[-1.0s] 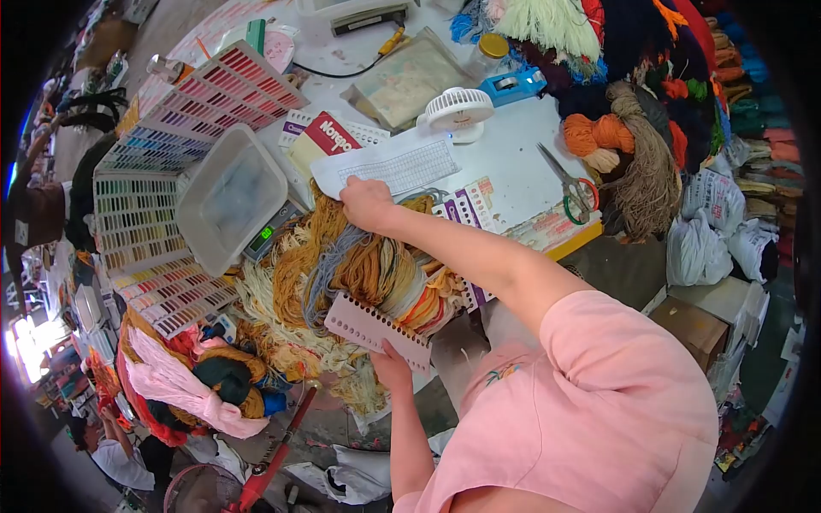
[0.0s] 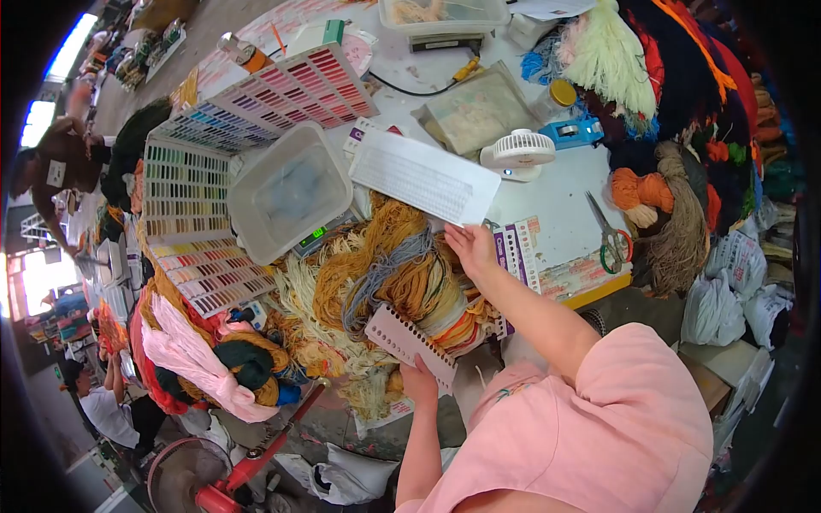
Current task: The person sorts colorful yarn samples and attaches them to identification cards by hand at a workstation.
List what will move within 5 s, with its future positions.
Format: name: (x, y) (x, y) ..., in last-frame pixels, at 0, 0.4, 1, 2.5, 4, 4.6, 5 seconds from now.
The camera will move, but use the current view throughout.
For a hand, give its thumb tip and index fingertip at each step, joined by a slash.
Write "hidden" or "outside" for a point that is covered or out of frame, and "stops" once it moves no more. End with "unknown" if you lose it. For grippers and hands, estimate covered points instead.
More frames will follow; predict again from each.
white printed paper sheet: (425, 177) (406, 157) (410, 165) stops
white card with yarn samples: (410, 346) (410, 347) (400, 356) (330, 488) (344, 487) (342, 484) (345, 474)
purple-striped yarn sample cards: (513, 263) (513, 263) (505, 279) (410, 338) (423, 325) (408, 327) (373, 355)
left hand: (418, 357)/(406, 358) (419, 355)/(407, 358) (399, 365)/(398, 363) (320, 495)/(321, 482) (333, 493)/(335, 482) (333, 491)/(334, 480) (336, 482)/(338, 472)
right hand: (465, 226)/(462, 223) (444, 206)/(441, 210) (519, 290)/(520, 297) (413, 349)/(417, 345) (419, 328)/(430, 316) (410, 330)/(422, 313) (375, 365)/(388, 356)

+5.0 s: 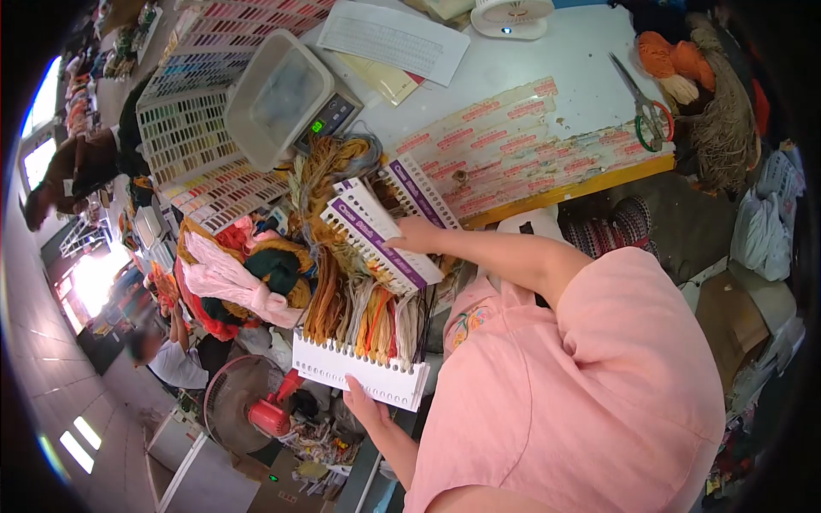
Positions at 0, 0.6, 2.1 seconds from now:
white card with yarn samples: (359, 369) (358, 368) (223, 289)
purple-striped yarn sample cards: (378, 239) (386, 232) (557, 451)
purple-striped yarn sample card: (419, 194) (394, 196) (604, 503)
left hand: (349, 377)/(354, 367) (347, 377)/(352, 367) (229, 295)/(225, 296)
right hand: (385, 250)/(402, 239) (395, 239)/(411, 234) (563, 499)/(583, 479)

